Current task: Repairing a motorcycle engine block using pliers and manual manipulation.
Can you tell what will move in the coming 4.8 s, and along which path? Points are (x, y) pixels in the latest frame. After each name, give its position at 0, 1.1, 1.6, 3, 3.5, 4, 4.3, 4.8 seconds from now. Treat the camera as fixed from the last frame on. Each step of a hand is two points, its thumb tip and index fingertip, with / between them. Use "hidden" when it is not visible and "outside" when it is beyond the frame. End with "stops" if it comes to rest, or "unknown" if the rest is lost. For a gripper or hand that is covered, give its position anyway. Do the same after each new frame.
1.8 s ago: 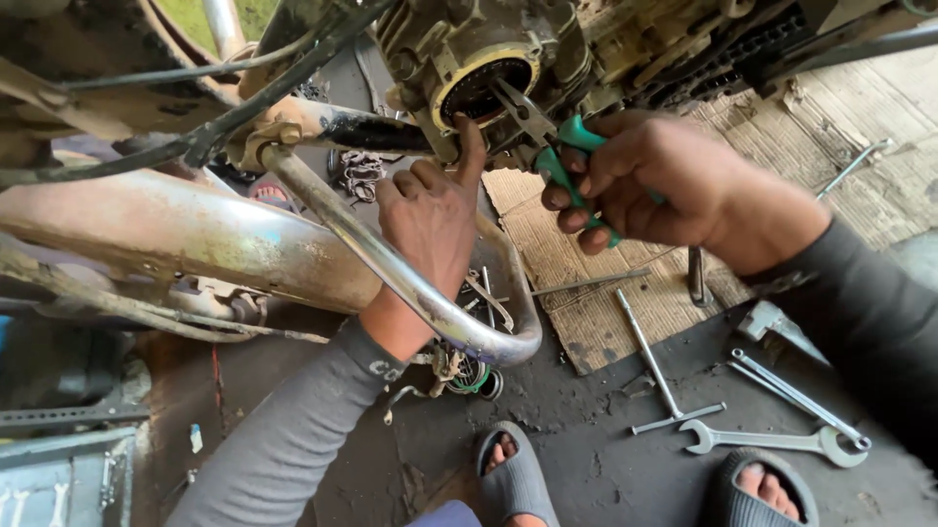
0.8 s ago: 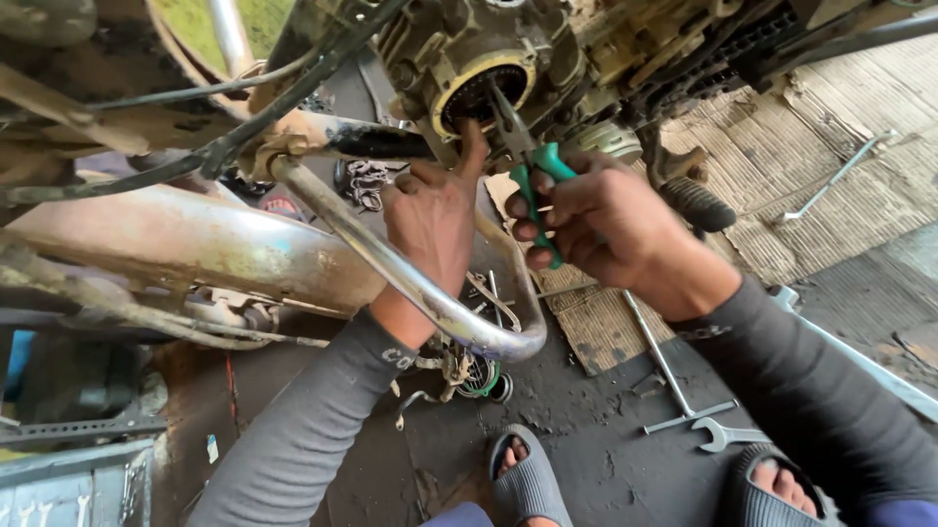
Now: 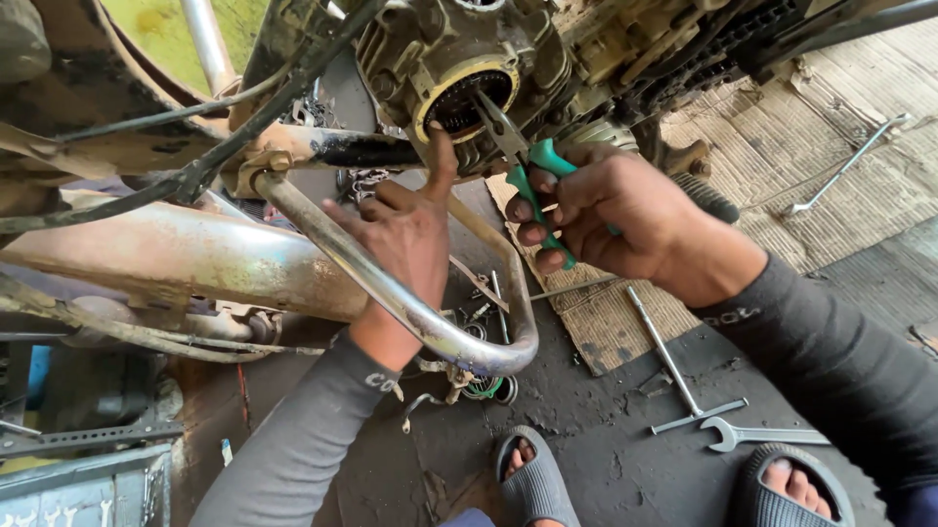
green-handled needle-nose pliers: (523, 160) (496, 173) (494, 176) (490, 171) (490, 171) (493, 169) (484, 178) (469, 164)
left hand: (409, 198)/(437, 123) (429, 93)/(369, 73) (424, 92)/(362, 73) (435, 128)/(348, 79) (421, 127)/(347, 81) (410, 122)/(347, 82) (407, 110)/(343, 80) (419, 106)/(350, 70)
right hand: (561, 210)/(552, 178) (539, 227)/(511, 206) (543, 224)/(509, 207) (508, 227)/(509, 193) (515, 222)/(508, 189) (521, 222)/(517, 193) (522, 232)/(504, 203) (506, 219)/(488, 190)

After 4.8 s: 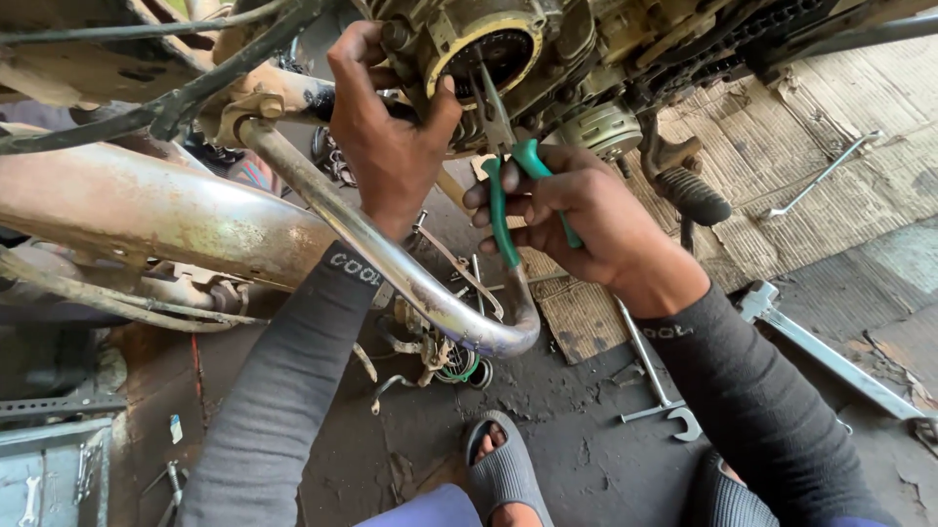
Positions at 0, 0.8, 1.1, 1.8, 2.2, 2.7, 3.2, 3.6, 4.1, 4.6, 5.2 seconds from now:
green-handled needle-nose pliers: (504, 149) hidden hidden (526, 170) (520, 141) (521, 149) (523, 147) (526, 152) (525, 152) (519, 161) (519, 160)
left hand: (449, 80)/(379, 30) (362, 178)/(299, 165) (291, 214)/(206, 202) (463, 109)/(362, 39) (452, 88)/(366, 20) (426, 81)/(372, 32) (433, 80)/(319, 10) (440, 79)/(348, 31) (478, 54)/outside (506, 44)/outside (517, 53)/outside
right hand: (539, 212)/(522, 179) (500, 169)/(474, 183) (440, 215)/(421, 223) (532, 209)/(514, 205) (523, 175)/(496, 168) (531, 182)/(514, 169) (532, 185)/(505, 168) (536, 191)/(512, 173) (531, 192)/(519, 173) (513, 203)/(510, 174) (511, 203)/(508, 171)

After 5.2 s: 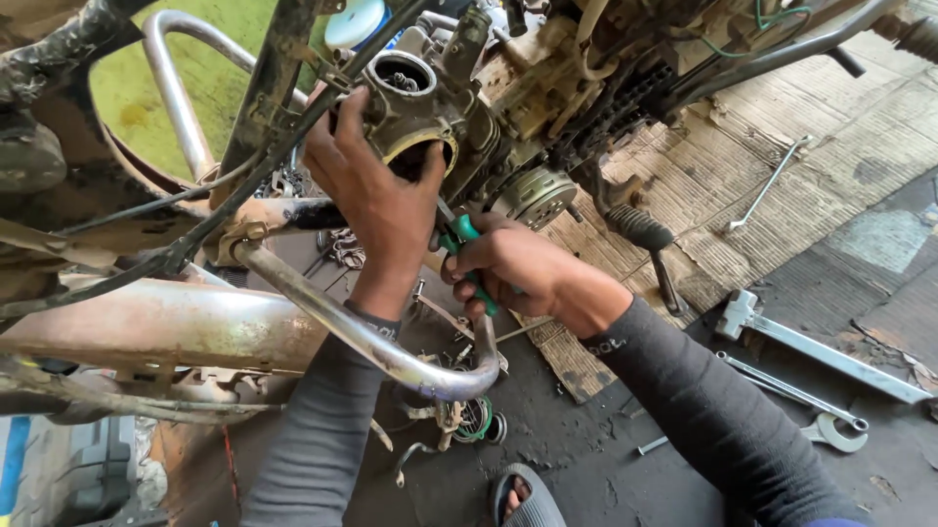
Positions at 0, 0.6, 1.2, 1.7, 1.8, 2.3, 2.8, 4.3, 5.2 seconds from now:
left hand: (437, 149)/(356, 94) (438, 152)/(359, 89) (444, 153)/(376, 92) (431, 160)/(380, 108) (424, 164)/(383, 112) (394, 172)/(369, 125) (388, 175)/(370, 128) (359, 183)/(344, 136) (366, 188)/(353, 139)
right hand: (452, 264)/(448, 238) (449, 270)/(438, 234) (445, 269)/(437, 242) (452, 268)/(448, 240) (450, 271)/(445, 247) (473, 283)/(436, 245) (483, 262)/(465, 224) (458, 263)/(458, 221) (458, 260)/(455, 221)

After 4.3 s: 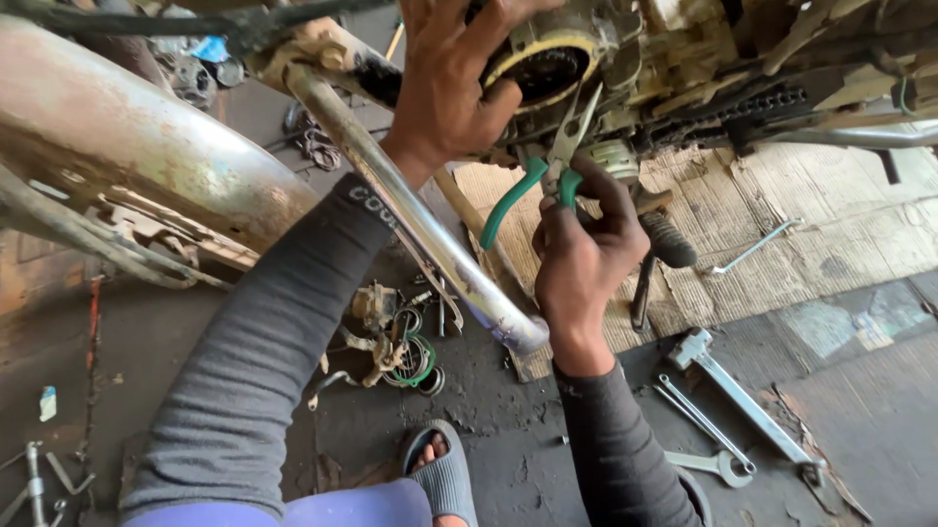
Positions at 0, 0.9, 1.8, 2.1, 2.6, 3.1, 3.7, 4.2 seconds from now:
green-handled needle-nose pliers: (554, 170) (550, 169) (556, 152) (604, 140) (585, 166) (554, 159) (554, 157) (596, 197)
left hand: (496, 67)/outside (498, 76)/(548, 9) (504, 66)/outside (498, 69)/(540, 3) (522, 55)/(550, 2) (504, 74)/(544, 15) (499, 75)/(542, 9) (516, 70)/(548, 16)
right hand: (559, 203)/(578, 160) (562, 200)/(577, 158) (564, 182)/(579, 139) (635, 167)/(644, 136) (602, 198)/(616, 160) (556, 187)/(567, 159) (561, 186)/(575, 137) (598, 206)/(568, 182)

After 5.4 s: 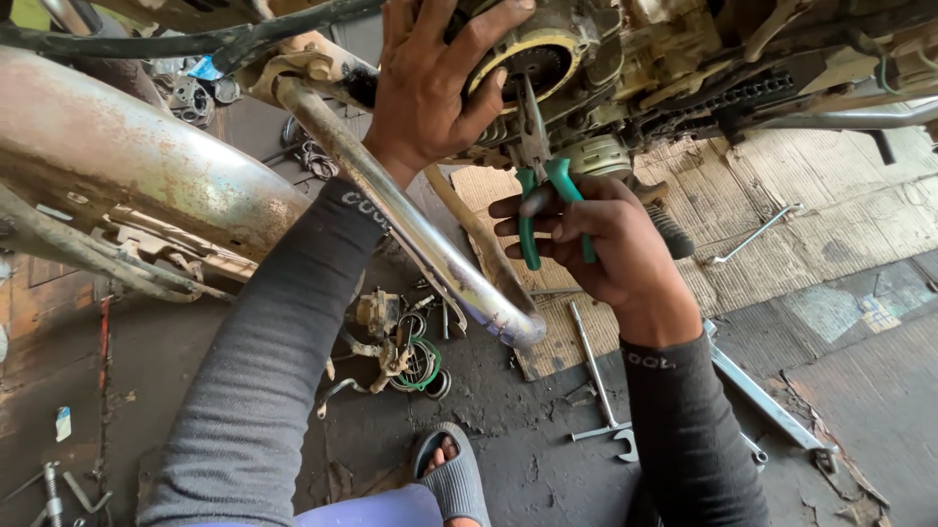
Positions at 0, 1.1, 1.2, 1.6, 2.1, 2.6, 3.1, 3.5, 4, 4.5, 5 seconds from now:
green-handled needle-nose pliers: (539, 168) (551, 148) (551, 147) (565, 146) (581, 142) (600, 146) (603, 144) (606, 149) (591, 156) (584, 168) (573, 174)
left hand: (485, 70)/(511, 12) (474, 92)/(507, 26) (476, 93)/(503, 22) (491, 88)/(455, 6) (524, 97)/(452, 59) (515, 96)/(457, 66) (526, 126)/(501, 111) (491, 202)/(499, 117) (455, 184)/(498, 115) (464, 198)/(502, 127) (438, 209)/(488, 121)
right hand: (568, 229)/(536, 206) (574, 199)/(546, 151) (580, 199)/(544, 149) (595, 198)/(560, 142) (612, 202)/(571, 145) (629, 199)/(588, 149) (643, 196)/(601, 150) (640, 202)/(603, 167) (624, 219)/(579, 169) (625, 229)/(574, 177) (611, 231)/(551, 175)

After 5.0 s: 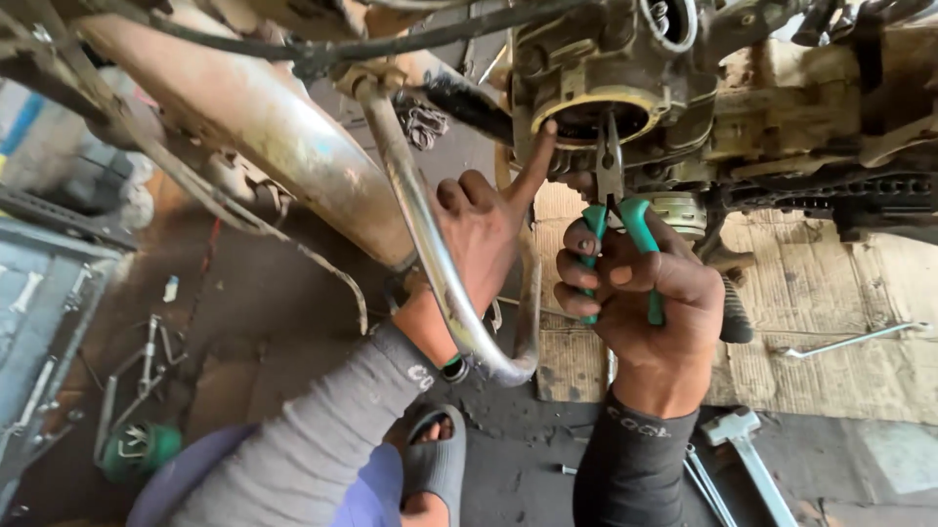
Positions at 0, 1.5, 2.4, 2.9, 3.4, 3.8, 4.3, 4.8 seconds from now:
green-handled needle-nose pliers: (611, 205) (571, 198) (578, 200) (582, 200) (578, 201) (567, 216) (579, 189) (584, 188)
left hand: (479, 199)/(546, 124) (535, 144)/(512, 83) (563, 105)/(554, 49) (571, 99)/(561, 49) (611, 94)/(596, 41) (601, 83)/(593, 51) (608, 73)/(595, 41) (612, 80)/(586, 41)
right hand: (630, 278)/(590, 198) (569, 263)/(554, 185) (568, 257)/(560, 195) (571, 254)/(562, 188) (567, 258)/(560, 193) (559, 275)/(551, 208) (589, 257)/(559, 179) (596, 252)/(563, 192)

